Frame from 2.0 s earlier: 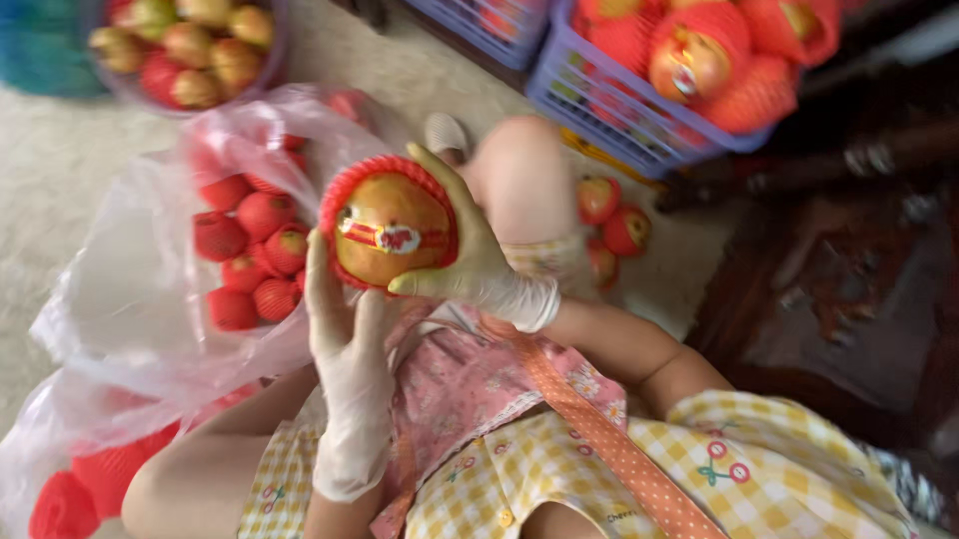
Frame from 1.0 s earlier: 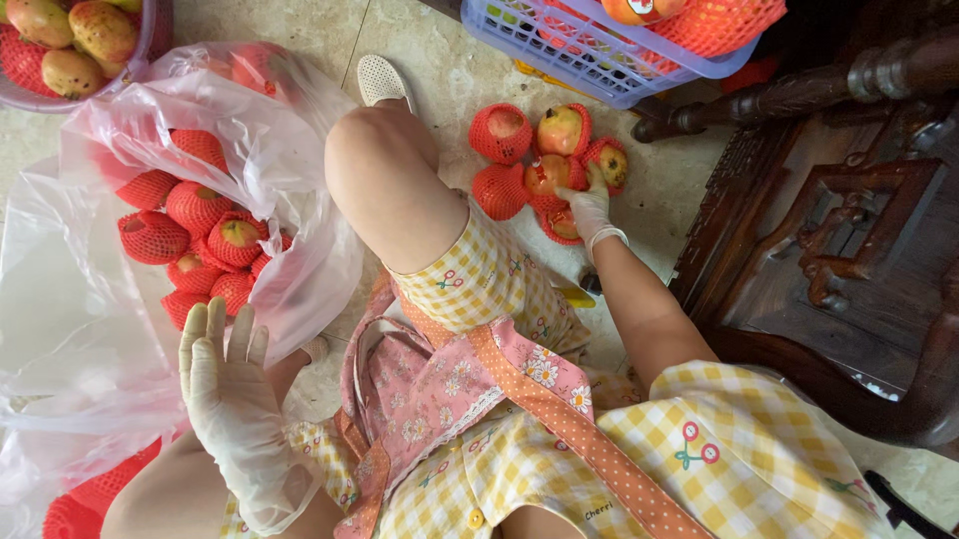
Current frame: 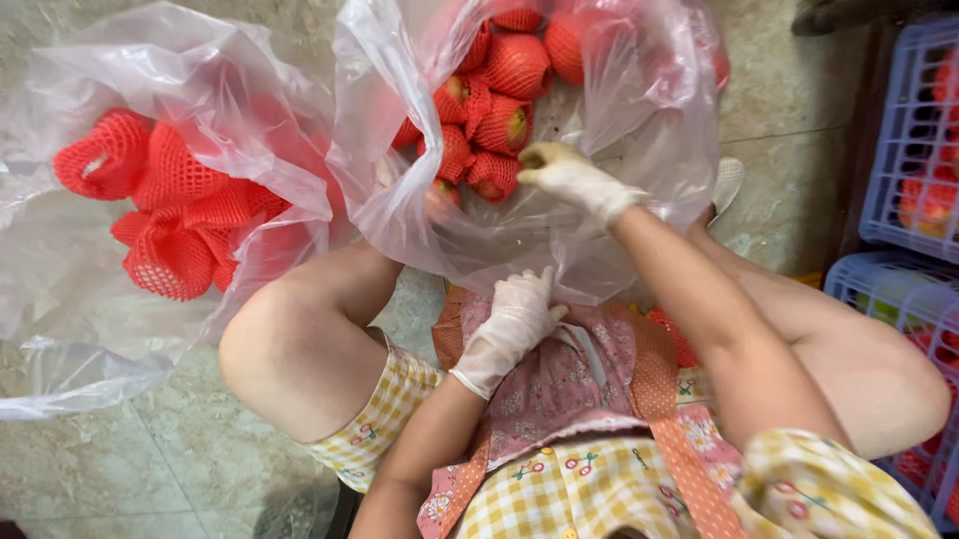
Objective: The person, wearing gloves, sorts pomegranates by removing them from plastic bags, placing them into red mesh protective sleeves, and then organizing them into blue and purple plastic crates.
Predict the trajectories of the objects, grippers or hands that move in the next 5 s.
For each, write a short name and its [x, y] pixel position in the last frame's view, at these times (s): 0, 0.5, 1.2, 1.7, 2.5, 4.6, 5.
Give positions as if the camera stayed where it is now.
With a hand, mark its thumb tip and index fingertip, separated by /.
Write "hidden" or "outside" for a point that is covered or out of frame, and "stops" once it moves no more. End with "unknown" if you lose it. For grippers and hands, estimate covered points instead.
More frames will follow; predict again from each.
pomegranate in long red net: [491, 175] [495, 187] [575, 221] [610, 256] [558, 232] hidden hidden
bare pomegranate with dark scars: [441, 199] [441, 199] [441, 199] [441, 199] [441, 199] [453, 203] [560, 182]
left hand: [563, 313]/[547, 272] [559, 303]/[537, 273] [580, 258]/[575, 207] [596, 294]/[621, 250] [511, 250]/[511, 224] [440, 182]/[444, 189] [581, 221]/[525, 143]
right hand: [518, 174]/[522, 152] [480, 179]/[509, 161] [623, 181]/[618, 198] [606, 359]/[677, 282] [608, 322]/[604, 252] unknown

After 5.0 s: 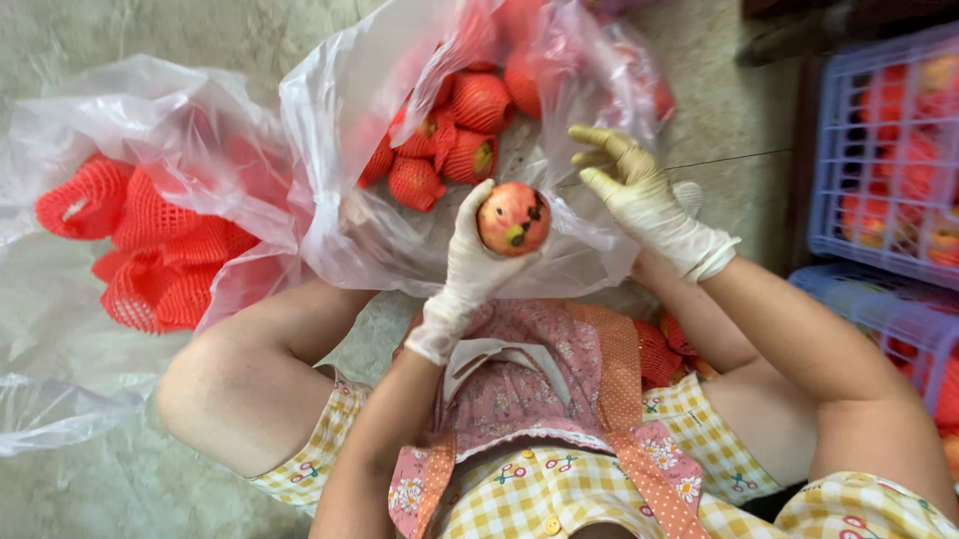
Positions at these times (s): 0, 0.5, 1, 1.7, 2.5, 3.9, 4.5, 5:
bare pomegranate with dark scars: [514, 219] [655, 392] [692, 425] outside hidden hidden hidden hidden
pomegranate in red net: [469, 156] [469, 156] [469, 156] [469, 156] [469, 156] [471, 156] [560, 214] [597, 261]
left hand: [535, 252]/[484, 186] [622, 418]/[611, 277] [643, 409]/[664, 320] [616, 292]/[624, 257] [508, 256]/[518, 243] [342, 164]/[246, 134] [567, 247]/[525, 175] [532, 217]/[590, 220]
right hand: [582, 176]/[572, 132] [669, 419]/[694, 324] [654, 453]/[788, 399] outside outside [463, 190]/[491, 148] [587, 212]/[571, 177] [685, 226]/[661, 221]

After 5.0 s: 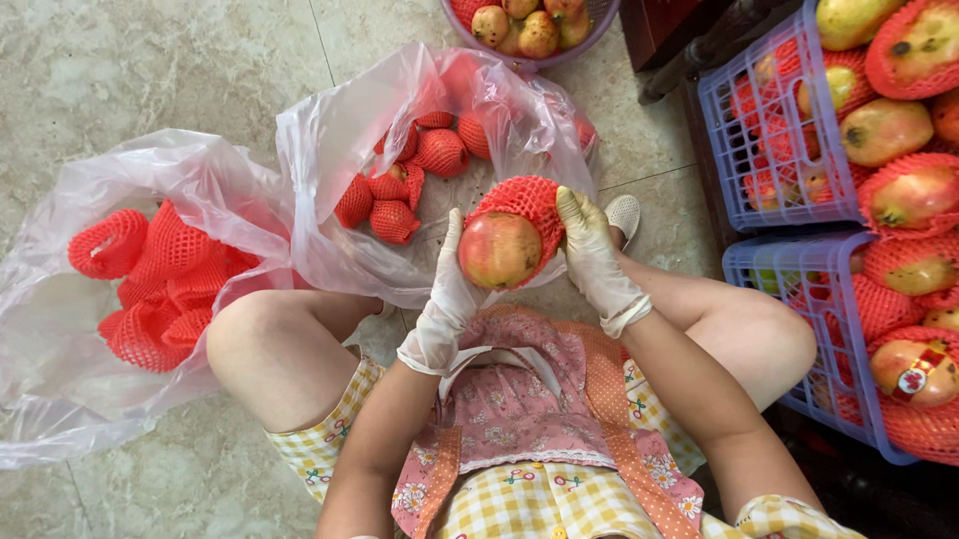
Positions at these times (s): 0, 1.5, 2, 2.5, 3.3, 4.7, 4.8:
pomegranate in red net: [441, 151] [441, 151] [441, 151] [441, 151] [443, 162] [541, 179] [546, 169]
left hand: [451, 215]/[501, 215] [540, 213]/[519, 141] [404, 200]/[374, 149] [477, 232]/[467, 204] [460, 257]/[439, 220] [520, 200]/[522, 141] [533, 205]/[521, 140]
right hand: [562, 197]/[547, 199] outside unknown

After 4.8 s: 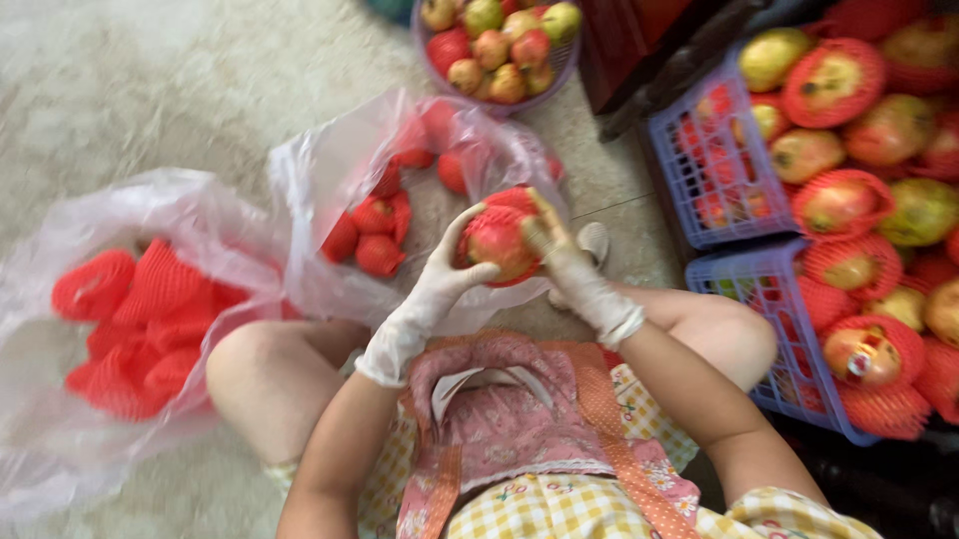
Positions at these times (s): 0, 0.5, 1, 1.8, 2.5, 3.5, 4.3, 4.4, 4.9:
pomegranate in red net: [503, 240] [651, 165] outside hidden hidden hidden hidden hidden hidden
spotted pomegranate in red net: [456, 171] [456, 171] [456, 171] [467, 188] [440, 206] [426, 219] [515, 282] [519, 287] [583, 264]
left hand: [493, 274]/[480, 213] [550, 287]/[533, 216] [455, 264]/[432, 221] [447, 280]/[424, 254] [445, 279]/[427, 256] [409, 240]/[404, 245] [470, 248]/[514, 250] [472, 252]/[514, 253] [535, 271]/[532, 233]
right hand: [520, 227]/[527, 192] [642, 177]/[658, 150] outside [448, 203]/[463, 169] [463, 203]/[471, 185] [423, 243]/[425, 188] [558, 281]/[564, 269] [561, 283]/[569, 265] [590, 283]/[609, 227]

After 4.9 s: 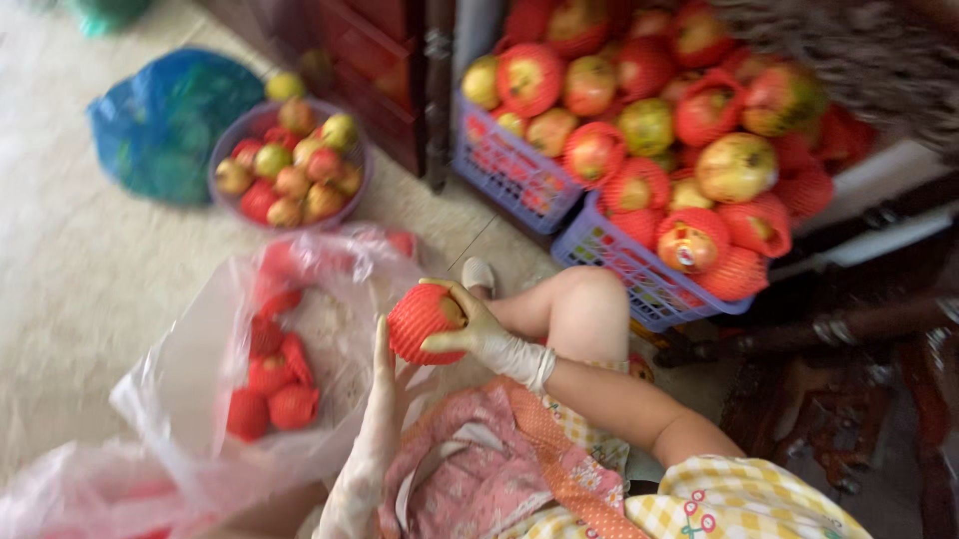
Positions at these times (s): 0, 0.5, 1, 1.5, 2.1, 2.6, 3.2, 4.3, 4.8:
pomegranate in red net: [268, 374] [268, 374] [268, 374] [268, 374] [268, 374] [252, 360] [260, 341] [328, 337] [310, 331]
left hand: [389, 358]/[380, 322] [345, 339]/[352, 327] [344, 350]/[354, 341] [354, 340]/[361, 333] [307, 375]/[306, 359] [306, 399]/[296, 377] [296, 386]/[256, 377] [325, 342]/[338, 317] [316, 345]/[332, 318]
right hand: [424, 345]/[422, 284] outside [825, 6]/outside unknown

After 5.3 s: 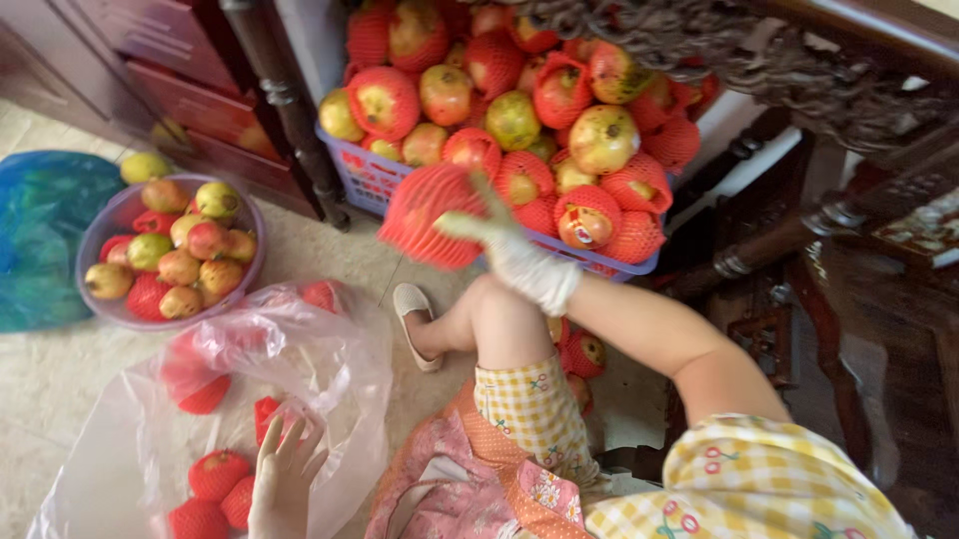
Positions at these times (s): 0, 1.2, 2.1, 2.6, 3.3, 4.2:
pomegranate in red net: [244, 503] [244, 503] [270, 462] [243, 470] [290, 413] [384, 273]
empty red mesh sleeve: [271, 419] [271, 419] [301, 408] [324, 401] [288, 369] [394, 328]
left hand: [271, 458]/[278, 418] [305, 436]/[315, 422] [313, 445]/[280, 459] [284, 445]/[249, 470] [287, 406]/[302, 384] [293, 321]/[285, 292]
right hand: [451, 225]/[462, 178] [672, 20]/outside [343, 409]/[306, 396] [347, 401]/[328, 382] [312, 368]/[305, 363] [428, 225]/[369, 251]

